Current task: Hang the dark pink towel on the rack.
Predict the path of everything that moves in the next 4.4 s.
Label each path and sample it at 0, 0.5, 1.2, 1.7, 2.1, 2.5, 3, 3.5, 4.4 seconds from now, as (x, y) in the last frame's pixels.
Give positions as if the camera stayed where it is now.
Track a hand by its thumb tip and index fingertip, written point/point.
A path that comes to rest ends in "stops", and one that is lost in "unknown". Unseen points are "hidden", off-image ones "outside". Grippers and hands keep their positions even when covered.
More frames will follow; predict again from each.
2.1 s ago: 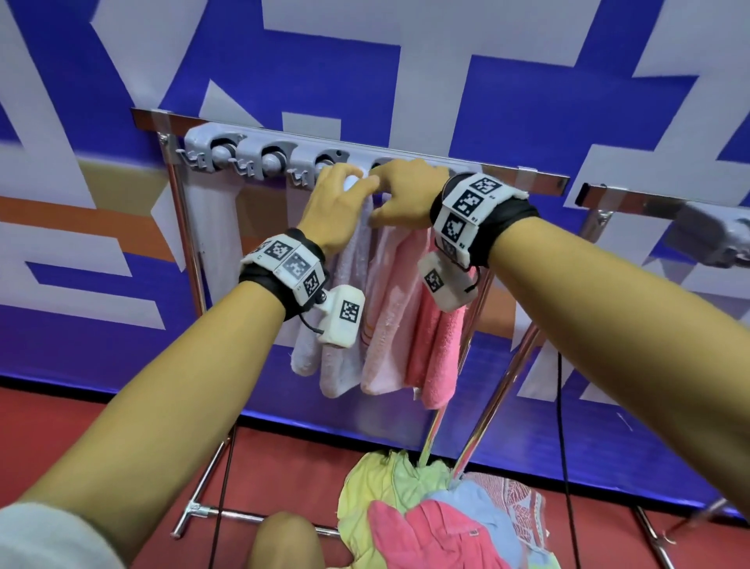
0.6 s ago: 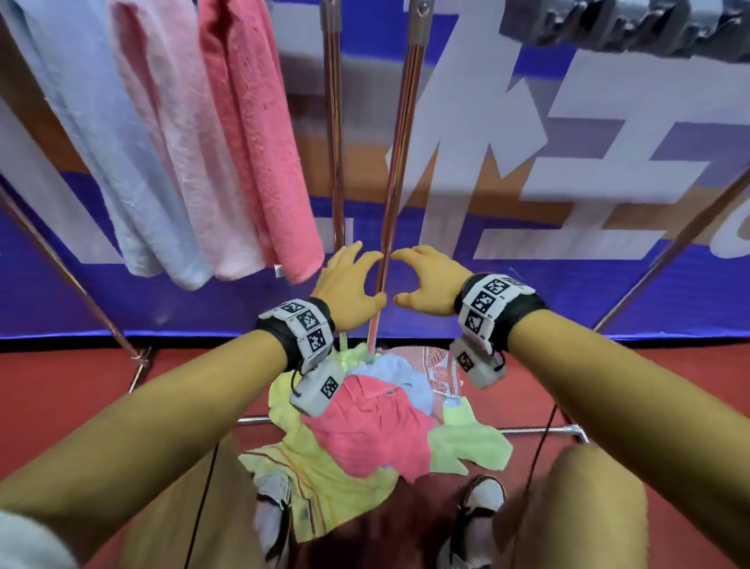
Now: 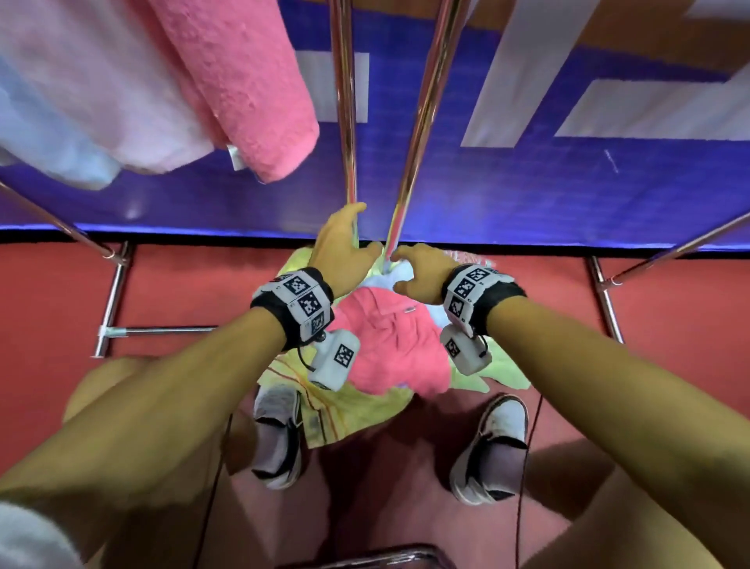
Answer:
dark pink towel: (393, 340) (378, 345) (371, 347) (421, 310) (407, 351) (409, 403) (396, 346) (385, 349) (397, 361)
left hand: (376, 246)/(365, 211) (356, 255)/(345, 234) (371, 271)/(362, 264) (402, 274)/(394, 260) (381, 332)/(370, 287) (437, 402)/(442, 399) (413, 331)/(425, 333) (345, 292)/(359, 296) (352, 306)/(366, 310)
right hand: (398, 286)/(395, 260) (371, 301)/(369, 289) (385, 321)/(384, 301) (445, 290)/(469, 272) (468, 322)/(485, 299) (418, 376)/(443, 372) (433, 375)/(423, 361) (466, 366)/(458, 375) (470, 337)/(476, 324)

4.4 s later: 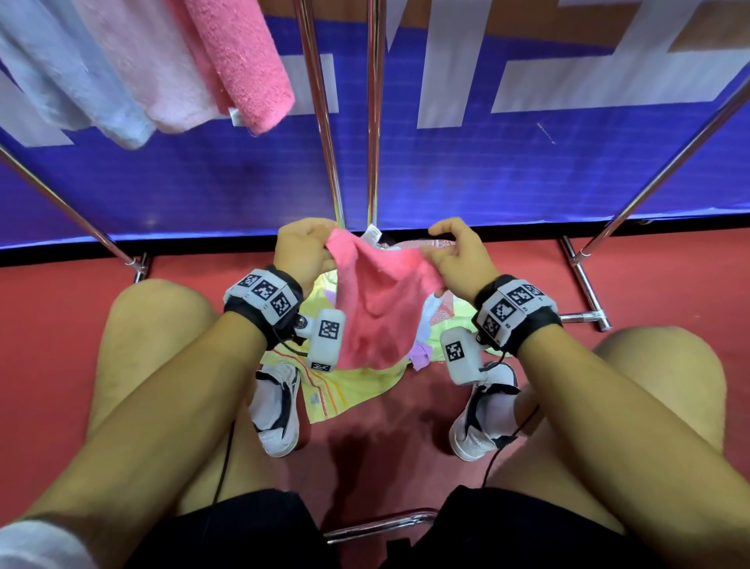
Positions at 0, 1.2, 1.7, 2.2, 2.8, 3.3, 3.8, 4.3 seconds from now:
dark pink towel: (377, 299) (383, 287) (384, 294) (371, 269) (373, 262) (378, 258) (379, 290) (381, 291)
left hand: (329, 231)/(339, 230) (390, 229)/(394, 230) (396, 241)/(400, 237) (346, 200)/(353, 201) (326, 202)/(334, 204) (340, 196)/(341, 209) (390, 225)/(390, 229) (386, 229)/(400, 226)
right hand: (426, 248)/(430, 237) (383, 234)/(397, 244) (387, 235)/(402, 250) (403, 266)/(417, 272) (420, 224)/(433, 211) (421, 214)/(436, 218) (407, 250)/(394, 233) (400, 235)/(402, 235)

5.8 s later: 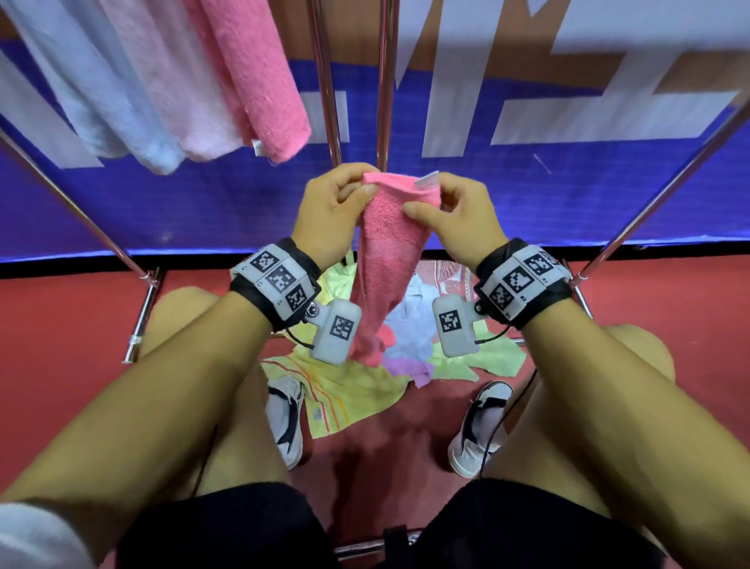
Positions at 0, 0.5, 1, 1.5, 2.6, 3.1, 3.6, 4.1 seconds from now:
dark pink towel: (387, 258) (415, 97) (465, 13) outside outside outside outside outside
left hand: (374, 190)/(383, 179) outside outside outside/(456, 3) outside outside outside outside
right hand: (406, 209)/(409, 192) outside outside unknown

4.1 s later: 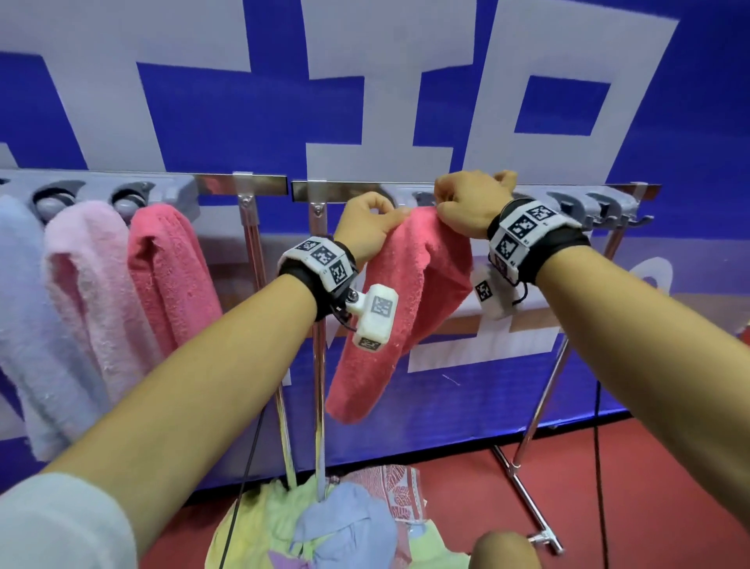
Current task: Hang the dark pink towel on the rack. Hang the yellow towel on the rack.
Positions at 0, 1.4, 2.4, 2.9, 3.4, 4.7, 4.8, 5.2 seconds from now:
dark pink towel: (410, 293) (408, 351) (376, 479) stops
yellow towel with orange stripes: (244, 551) (244, 551) (244, 551) (244, 551) outside outside outside outside
left hand: (410, 208)/(391, 217) (408, 305)/(390, 247) (316, 459)/(300, 393) (296, 475)/(287, 440) (278, 537)/(270, 520) (288, 559)/(286, 565) (288, 537)/(291, 547) (307, 521)/(325, 504)
right hand: (452, 209)/(445, 215) (425, 269)/(426, 242) (318, 463)/(316, 405) (321, 505)/(323, 476) outside/(303, 559) outside/(279, 554) outside/(295, 540) (337, 497)/(336, 540)

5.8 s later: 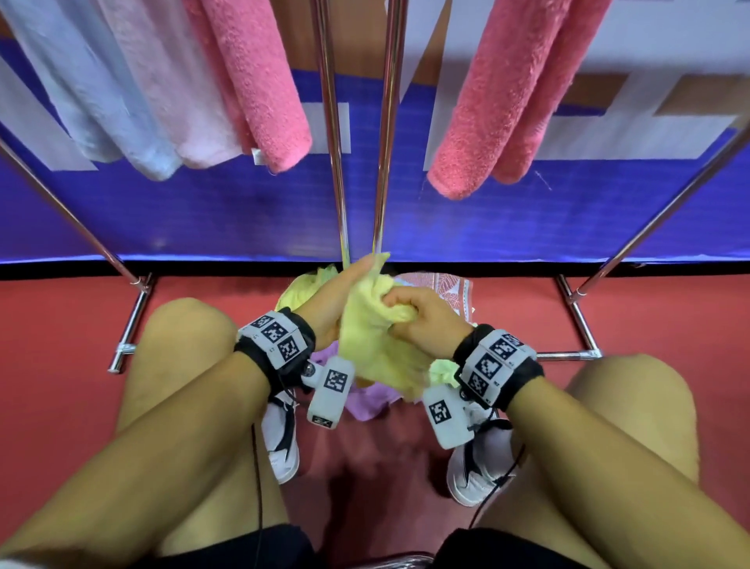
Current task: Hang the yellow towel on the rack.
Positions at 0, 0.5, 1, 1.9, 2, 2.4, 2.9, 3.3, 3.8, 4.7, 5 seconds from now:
yellow towel with orange stripes: (375, 331) (377, 326) (376, 322) (363, 343) (361, 340) (361, 338) (373, 343) (376, 341) (371, 346) (373, 327) (367, 328)
left hand: (380, 262)/(387, 281) (369, 268)/(375, 265) (352, 244)/(353, 256) (268, 244)/(274, 255) (260, 244)/(264, 258) (278, 253)/(276, 253) (377, 273)/(380, 289) (377, 276)/(389, 278) (384, 279)/(394, 288) (352, 258)/(363, 273) (336, 262)/(347, 273)
right hand: (387, 333)/(380, 315) (386, 332)/(398, 312) (401, 296)/(423, 316) (414, 322)/(440, 321) (417, 331)/(445, 330) (428, 306)/(430, 311) (394, 295)/(382, 285) (387, 282)/(384, 283) (383, 281)/(388, 284) (403, 321)/(416, 326) (405, 310)/(423, 317)

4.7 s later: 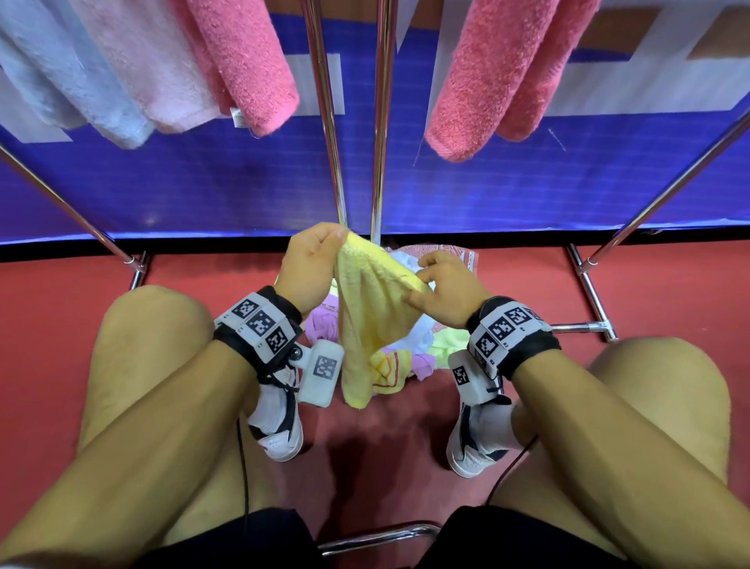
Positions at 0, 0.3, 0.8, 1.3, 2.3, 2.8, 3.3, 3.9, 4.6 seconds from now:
yellow towel with orange stripes: (370, 305) (364, 307) (362, 297) (375, 294) (373, 326) (374, 333) (369, 322) (376, 292) (367, 68)
left hand: (346, 230)/(358, 246) (328, 235)/(341, 247) (308, 232)/(310, 251) (324, 217)/(330, 238) (384, 246)/(393, 268) (407, 266)/(409, 261) (383, 242)/(391, 251) (358, 215)/(370, 226) unknown
right hand: (404, 297)/(418, 302) (406, 286)/(425, 293) (411, 260)/(427, 251) (423, 234)/(434, 248) (393, 264)/(396, 266) (396, 265)/(410, 268) (404, 266)/(412, 265) (390, 228)/(404, 230) unknown

